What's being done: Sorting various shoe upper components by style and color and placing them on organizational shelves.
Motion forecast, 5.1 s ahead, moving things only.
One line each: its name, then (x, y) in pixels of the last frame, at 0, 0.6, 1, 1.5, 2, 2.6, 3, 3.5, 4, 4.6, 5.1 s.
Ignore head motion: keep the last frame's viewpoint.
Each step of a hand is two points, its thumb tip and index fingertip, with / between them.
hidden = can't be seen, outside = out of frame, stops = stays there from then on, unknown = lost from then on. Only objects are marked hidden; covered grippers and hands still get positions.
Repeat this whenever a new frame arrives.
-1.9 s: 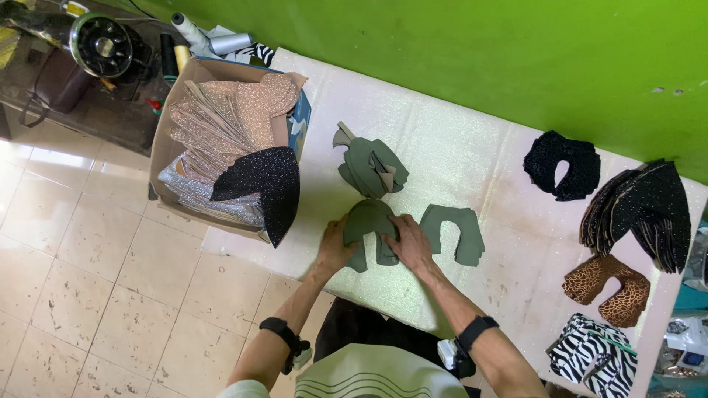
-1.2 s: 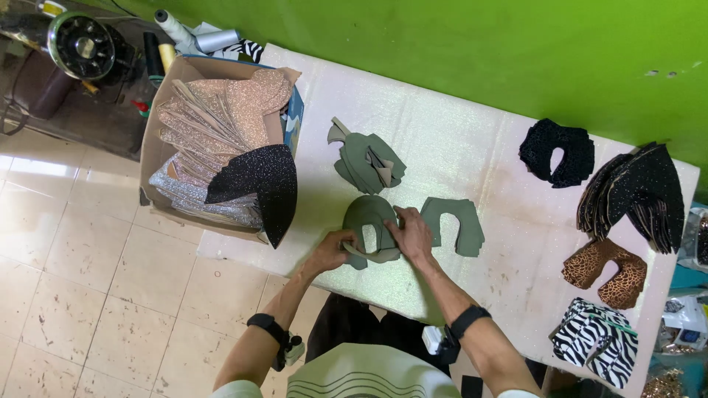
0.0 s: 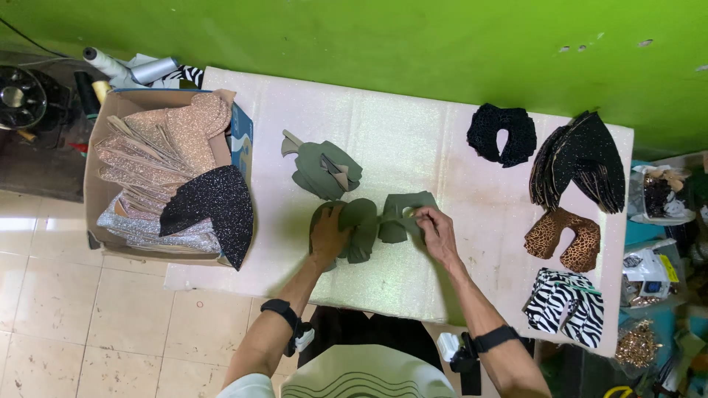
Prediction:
stack of rounded green shoe uppers: (345, 221) (350, 220) (358, 220) (347, 231) (325, 226) (330, 228) stops
left hand: (352, 228)/(342, 206) (405, 247)/(403, 237) (369, 213)/(363, 196) (349, 221)/(356, 216) (305, 219)/(316, 206) (318, 234)/(317, 217) (319, 235)/(318, 220) (314, 211)/(308, 198) (318, 166)/(303, 169) (316, 189)/(325, 179) (312, 235)/(303, 222)
right hand: (422, 219)/(419, 218) (431, 218)/(423, 218) (439, 211)/(445, 200) (367, 223)/(375, 208) (341, 240)/(354, 239) (341, 232)/(350, 226) (329, 239)/(345, 230) (334, 193)/(352, 172) (343, 181)/(354, 169) (359, 186)/(353, 182) (346, 228)/(355, 216)

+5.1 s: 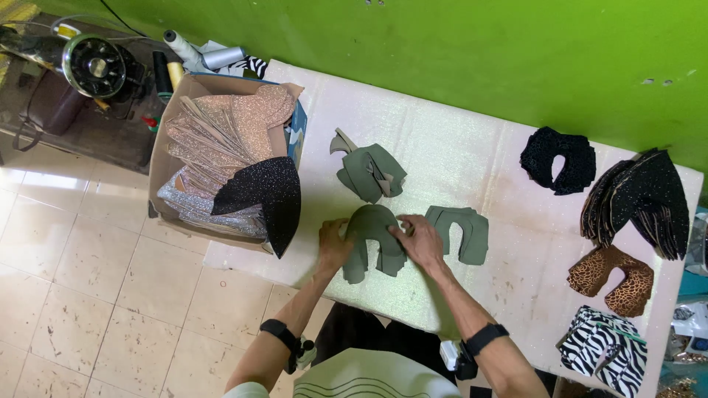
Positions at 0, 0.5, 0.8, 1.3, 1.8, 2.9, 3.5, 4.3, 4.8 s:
left hand: (353, 233)/(345, 219) (358, 162)/(348, 159) (360, 161)/(351, 158) (420, 215)/(431, 186) (452, 242)/(459, 223) (456, 222)/(444, 207) (468, 238)/(459, 222) (361, 177)/(356, 174) (371, 168)/(363, 152)
right hand: (390, 230)/(399, 219) (398, 196)/(403, 188) (414, 194)/(415, 186) (427, 213)/(424, 193) (472, 244)/(464, 228) (485, 231)/(494, 220) (488, 235)/(486, 223) (479, 222)/(489, 207) (470, 209)/(476, 195)

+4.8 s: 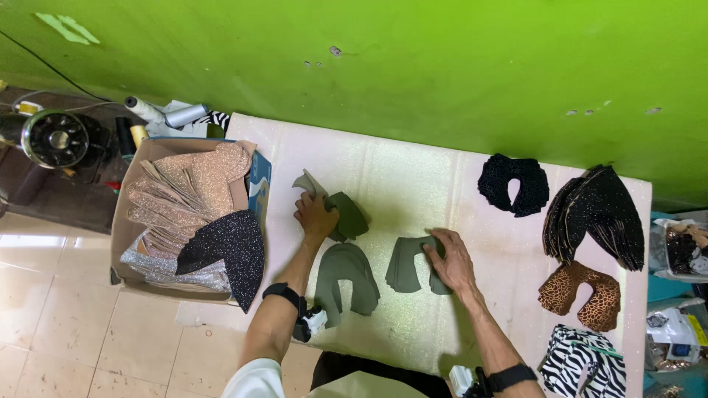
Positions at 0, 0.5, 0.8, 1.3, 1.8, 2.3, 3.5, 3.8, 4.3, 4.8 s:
stack of square-edged green shoe uppers: (419, 258) (419, 274) (419, 274) (419, 274) (419, 274) (428, 259) (414, 256) (412, 262) stops
loose bunch of green and beige shoe uppers: (337, 212) (344, 207) (320, 212) (320, 212) (320, 212) (320, 212) (324, 211) (327, 213) (359, 217) (398, 239)
left hand: (334, 211)/(325, 197) (369, 221)/(369, 212) (389, 250)/(396, 244) (403, 253)/(418, 243) (419, 270)/(426, 250) (420, 262)/(419, 243) (316, 204)/(298, 213) (323, 205)/(303, 209) (343, 209)/(357, 177) (382, 251)/(411, 229)
right hand: (426, 245)/(431, 230) (400, 242)/(412, 214) (394, 261)/(402, 226) (419, 260)/(417, 249) (441, 273)/(437, 257) (439, 269)/(445, 239) (419, 244)/(438, 225) (413, 242)/(430, 226) (390, 227)/(404, 201) (387, 250)/(392, 230)

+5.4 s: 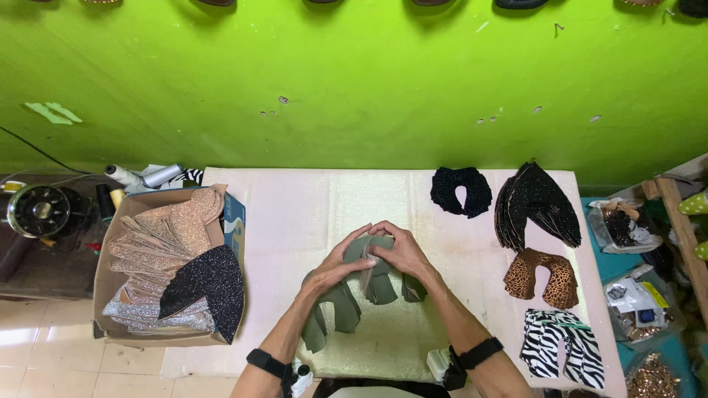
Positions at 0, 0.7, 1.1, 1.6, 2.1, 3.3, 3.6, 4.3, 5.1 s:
stack of square-edged green shoe uppers: (389, 285) (389, 285) (389, 285) (389, 285) (389, 285) (389, 285) (404, 275) (393, 283) (389, 279)
loose bunch of green and beige shoe uppers: (367, 253) (374, 262) (373, 266) (376, 270) (384, 275) (404, 267) (409, 266) hidden hidden
left hand: (374, 264)/(370, 227) (355, 236)/(372, 229) (372, 244)/(378, 232) (384, 263)/(390, 243) (391, 257)/(398, 250) (382, 248)/(393, 243) (387, 256)/(395, 251) (372, 279)/(371, 266) (310, 304)/(298, 288)
right hand: (370, 249)/(371, 236) (376, 244)/(382, 239) (377, 246)/(377, 242) (383, 249)/(382, 224) (389, 257)/(385, 251) (409, 261)/(407, 261) (421, 261)/(418, 253) (411, 279)/(411, 257) (355, 292)/(352, 287)

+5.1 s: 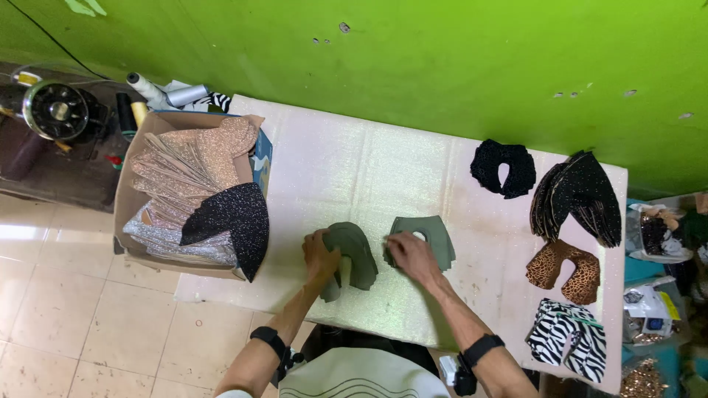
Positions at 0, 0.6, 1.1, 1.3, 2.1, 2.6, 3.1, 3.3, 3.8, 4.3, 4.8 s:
stack of rounded green shoe uppers: (348, 249) (339, 245) (360, 247) (363, 247) (348, 246) stops
stack of square-edged green shoe uppers: (421, 238) (419, 232) (433, 234) (428, 230) (408, 235) (422, 269) outside outside outside hidden outside
left hand: (337, 249)/(326, 231) (321, 245)/(322, 236) (352, 246)/(336, 220) (354, 244)/(346, 234) (402, 243)/(392, 196) (404, 255)/(408, 226) (513, 368)/(534, 352) outside outside unknown
right hand: (391, 246)/(387, 240) (341, 260)/(358, 221) (411, 225)/(428, 213) (444, 229)/(466, 223) (421, 242)/(422, 226) (450, 265)/(457, 247) outside outside outside unknown

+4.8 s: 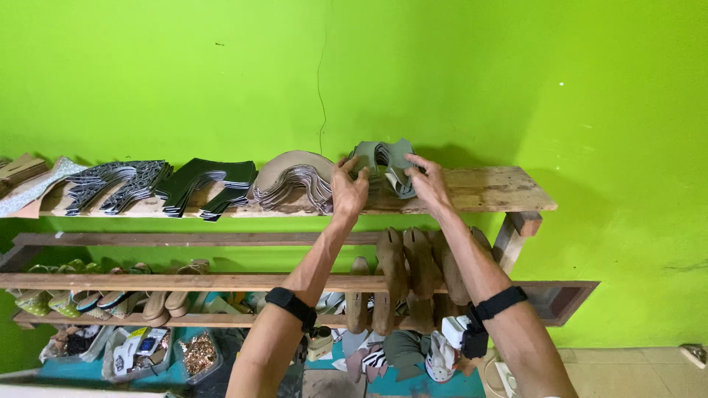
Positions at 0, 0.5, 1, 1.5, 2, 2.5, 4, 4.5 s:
stack of rounded green shoe uppers: outside outside outside outside outside outside outside (396, 318)
stack of square-edged green shoe uppers: (383, 165) (392, 184) stops
left hand: (364, 169)/(357, 158) (399, 202)/(377, 170) outside/(317, 380) outside outside outside outside (381, 319)/(386, 305)
right hand: (409, 172)/(406, 155) (424, 174)/(432, 153) (332, 368)/(325, 347) outside outside outside outside (422, 314)/(408, 303)

